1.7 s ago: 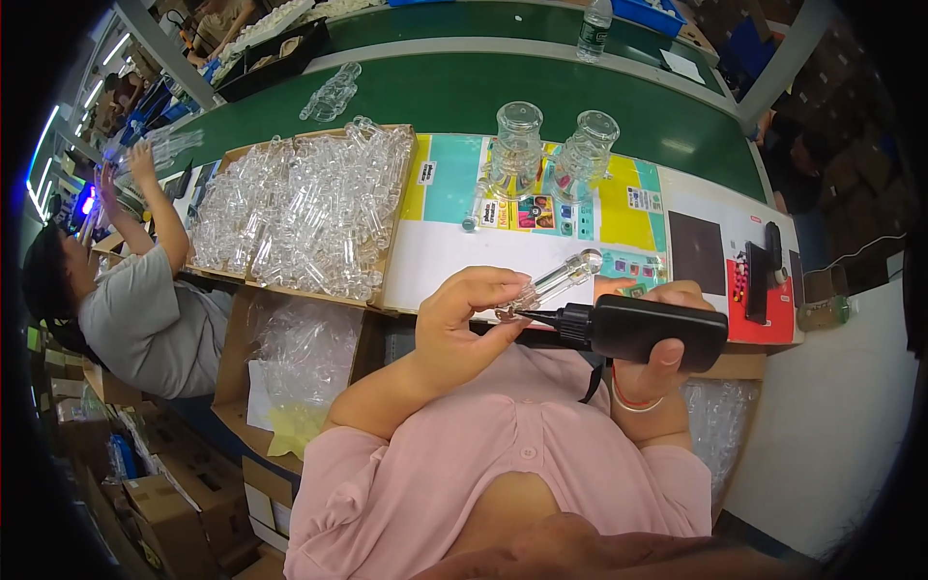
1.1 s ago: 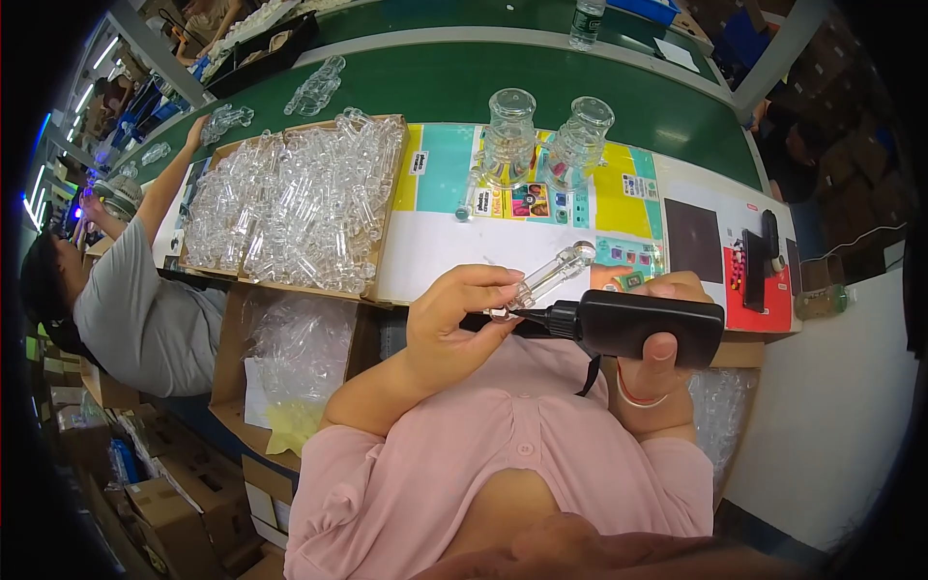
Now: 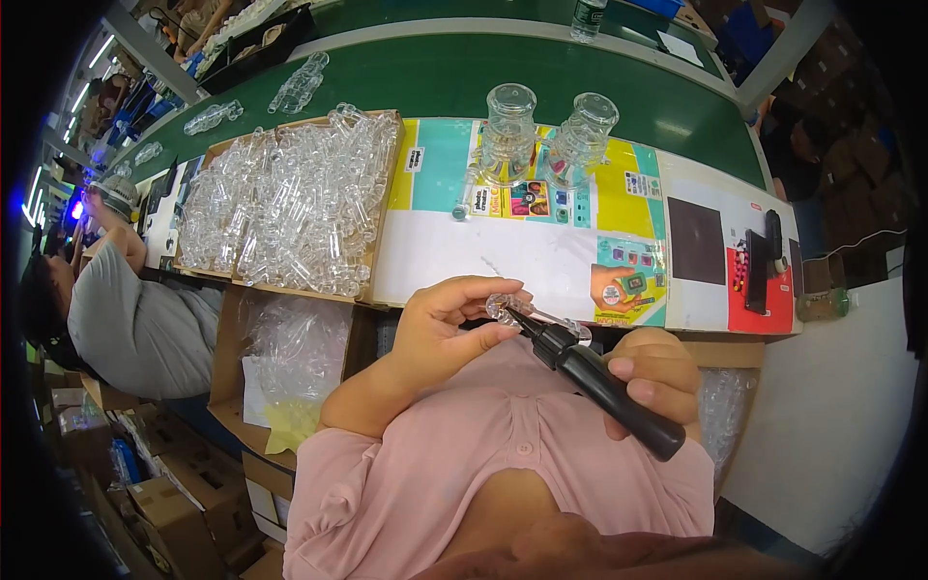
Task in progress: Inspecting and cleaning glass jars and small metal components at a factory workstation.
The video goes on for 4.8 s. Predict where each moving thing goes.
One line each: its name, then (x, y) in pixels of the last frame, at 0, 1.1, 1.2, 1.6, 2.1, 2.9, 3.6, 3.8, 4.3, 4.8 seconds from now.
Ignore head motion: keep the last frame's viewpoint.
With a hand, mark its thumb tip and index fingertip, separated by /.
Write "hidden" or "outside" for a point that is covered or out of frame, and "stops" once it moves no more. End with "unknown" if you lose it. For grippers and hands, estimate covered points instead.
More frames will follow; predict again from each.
black glue bottle: (606, 389) (690, 245) (696, 242) (717, 224) stops
clear glass jar: (508, 133) (508, 133) (508, 133) (508, 133) (508, 133) (506, 235) (519, 277) (522, 278) (563, 410) (515, 294)
small clear glass stem: (535, 315) (530, 276) (528, 277) (552, 268) (570, 281) (594, 291) (573, 318) (569, 319) hidden hidden
left hand: (511, 334)/(514, 284) (514, 272)/(513, 232) (515, 265)/(516, 232) (546, 247)/(554, 239) (571, 267)/(568, 260) (505, 294)/(485, 213) (523, 347)/(500, 253) (526, 342)/(505, 252) (526, 426)/(558, 361) (517, 361)/(512, 281)
right hand: (585, 427)/(633, 390) (697, 254)/(689, 239) (699, 247)/(694, 234) (705, 219)/(726, 217) (624, 285)/(634, 242) (611, 290)/(607, 243) (572, 326)/(586, 282) (564, 327)/(583, 285) (643, 372)/(580, 318) (540, 286)/(532, 253)

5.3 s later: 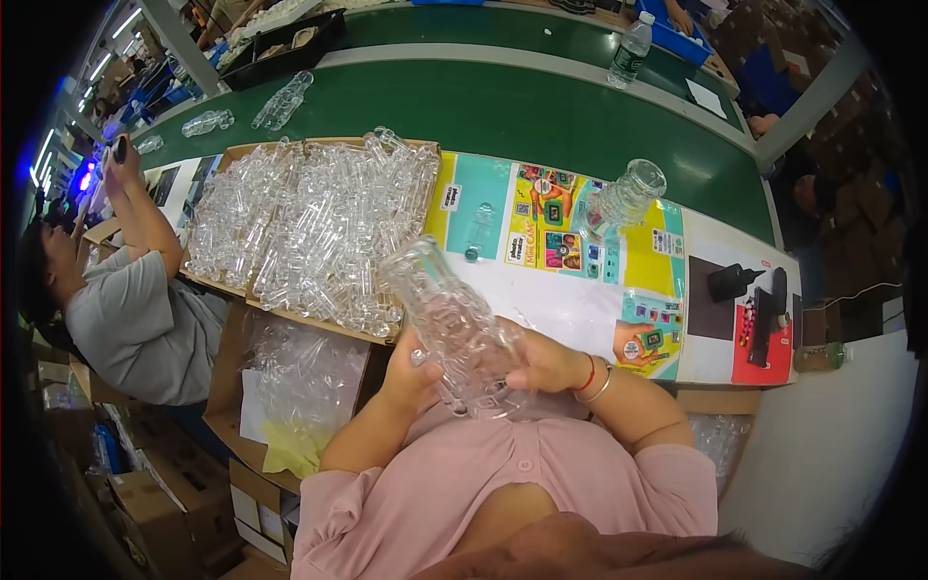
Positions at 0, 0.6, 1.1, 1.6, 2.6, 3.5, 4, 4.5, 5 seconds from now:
clear glass jar: (454, 331) (408, 321) (532, 352) (564, 367) (620, 338) (531, 85) (529, 81) (482, 116) (482, 116)
small clear glass stem: hidden (348, 342) (508, 404) (549, 419) (622, 387) (496, 114) (479, 117) (448, 123) (448, 123)
small clear glass stem: (478, 232) (495, 247) (573, 340) (581, 367) (620, 366) (544, 110) (539, 101) (513, 124) (513, 124)
left hand: (436, 364)/(439, 294) (420, 355)/(409, 301) (513, 393)/(502, 311) (528, 399)/(517, 318) (540, 369)/(533, 307) (519, 104)/(496, 76) (504, 122)/(500, 95) (277, 266)/(266, 262) (260, 248)/(249, 238)
right hand: (509, 376)/(472, 313) (522, 251)/(510, 237) (582, 353)/(569, 333) (581, 371)/(570, 337) (630, 305)/(592, 283) (609, 342)/(608, 337) (605, 339)/(603, 332) (640, 334)/(642, 321) (728, 326)/(745, 323)

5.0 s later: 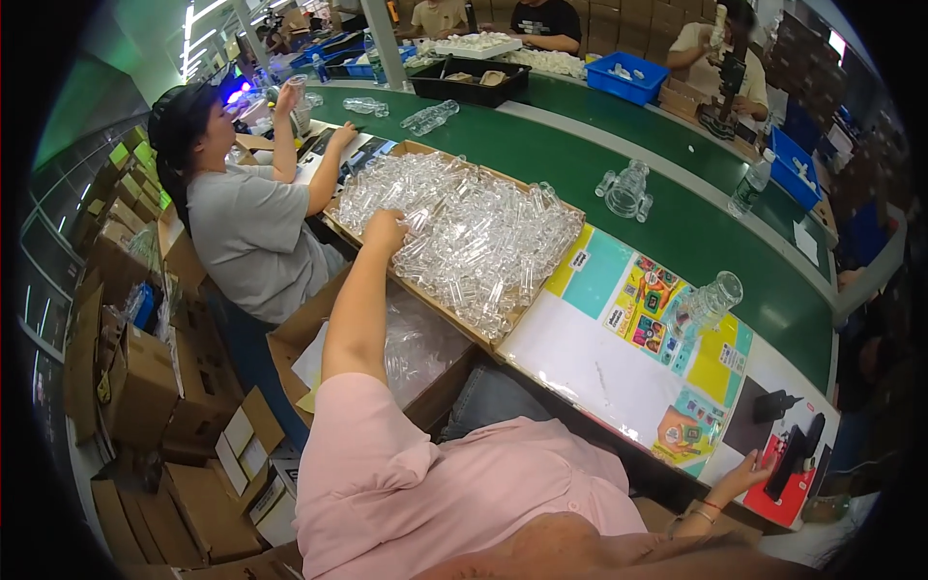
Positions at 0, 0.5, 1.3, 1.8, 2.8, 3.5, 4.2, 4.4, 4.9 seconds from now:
black glue bottle: (771, 406) (771, 406) (754, 428) (753, 396) (702, 424) (703, 428) (669, 472) (654, 478) (646, 473)
small clear glass stem: hidden (426, 249) (589, 352) (624, 364) (643, 382) (637, 386) (611, 404) (622, 411) (619, 387)
left hand: (406, 230)/(399, 217) (431, 252)/(429, 233) (574, 359)/(578, 342) (601, 373)/(609, 349) (611, 407)/(609, 380) (608, 405)/(617, 389) (601, 419)/(609, 382) (603, 416)/(606, 381) (599, 404)/(601, 378)
right hand: (760, 450)/(775, 453) (756, 423)/(776, 427) (740, 430)/(755, 416) (760, 423)/(761, 389) (704, 442)/(723, 401) (707, 442)/(722, 405) (636, 497)/(687, 475) (640, 490)/(668, 483) (640, 484)/(657, 482)

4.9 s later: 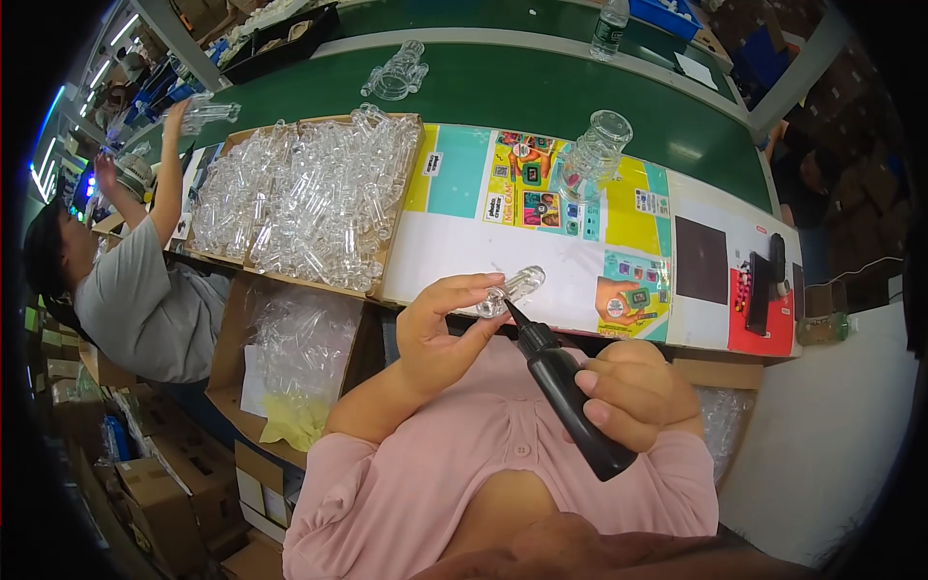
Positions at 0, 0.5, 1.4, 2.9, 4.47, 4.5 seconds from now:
black glue bottle: (573, 402) (621, 234) (631, 251) (630, 350) (597, 408) (591, 410)
small clear glass stem: (512, 291) (497, 259) (465, 187) stops
small clear glass stem: hidden hidden hidden (538, 276) (535, 322) (535, 323)
left hand: (498, 318)/(480, 293) (501, 268)/(492, 236) (359, 194)/(340, 186) (508, 322)/(498, 290) (504, 334)/(503, 291) (504, 333)/(502, 290)
right hand: (579, 407)/(594, 408) (652, 224)/(636, 214) (653, 236)/(639, 234) (626, 367)/(655, 309) (596, 410)/(617, 411) (594, 411)/(613, 412)

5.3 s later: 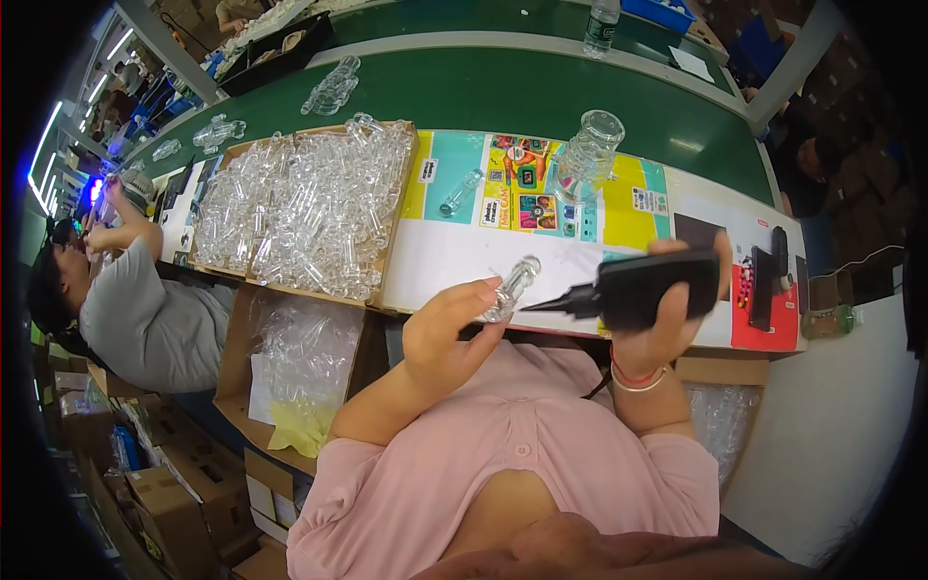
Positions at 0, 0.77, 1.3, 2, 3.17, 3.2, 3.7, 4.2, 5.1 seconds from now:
black glue bottle: (648, 290) (708, 235) stops
clear glass jar: (587, 154) (587, 154) (587, 154) (574, 219) (527, 313) (539, 339) (493, 327) (377, 281) (379, 289)
small clear glass stem: (460, 194) (460, 194) (460, 194) (460, 194) (460, 194) (460, 194) (460, 194) (460, 194) (528, 200)
small clear glass stem: (510, 289) (557, 270) (600, 283) (627, 270) hidden hidden hidden hidden (395, 335)
left hand: (499, 315)/(494, 295) (553, 243)/(565, 242) (591, 261)/(587, 256) (558, 257)/(545, 211) (511, 383)/(520, 282) (513, 393)/(526, 297) (487, 405)/(487, 326) (385, 324)/(377, 256) (393, 314)/(394, 255)
right hand: (675, 295)/(708, 235) (694, 233)/(706, 225) (616, 284)/(632, 246) (640, 260)/(645, 230) (655, 312)/(603, 242) (645, 322)/(584, 257) (512, 309)/(490, 264) (435, 320)/(414, 268) (523, 215)/(520, 193)

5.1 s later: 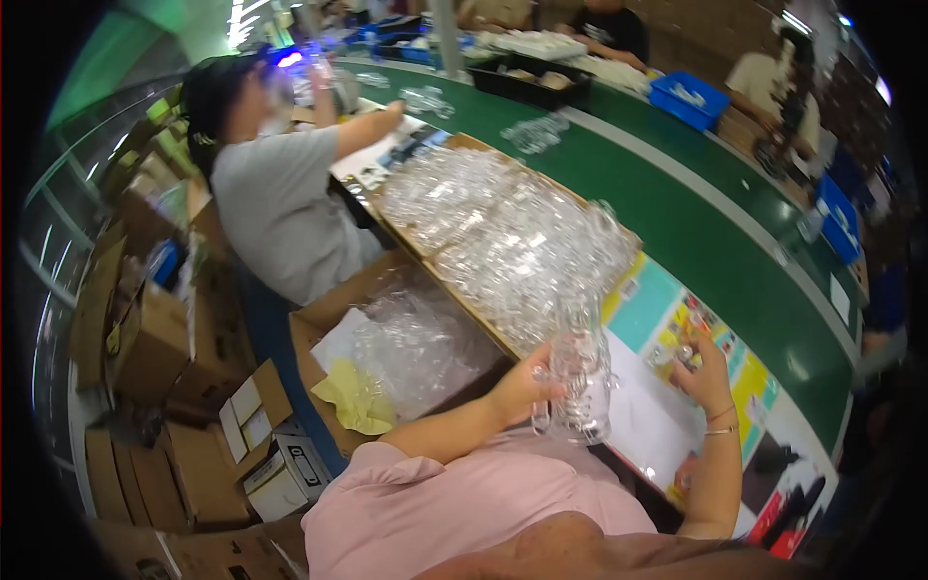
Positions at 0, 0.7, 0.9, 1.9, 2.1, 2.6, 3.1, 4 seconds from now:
clear glass jar: (579, 370) (677, 427) (676, 432) (682, 437) (702, 382) (756, 279) (685, 228) (755, 331)
small clear glass stem: (684, 355) (665, 447) (662, 452) (682, 408) (686, 401) hidden hidden hidden
small clear glass stem: (542, 403) (582, 426) (582, 428) (607, 402) (611, 397) hidden hidden hidden
left hand: (561, 389)/(576, 340) (610, 467)/(632, 379) (610, 471)/(632, 383) (630, 466)/(649, 401) (644, 422)/(652, 357) (707, 290)/(710, 248) (660, 212)/(657, 186) (683, 490)/(710, 491)
right hand: (674, 364)/(681, 345) (669, 452)/(669, 420) (667, 459)/(670, 426) (681, 421)/(680, 390) (687, 411)/(692, 392) (744, 464)/(747, 451) (748, 570)/(753, 561) outside

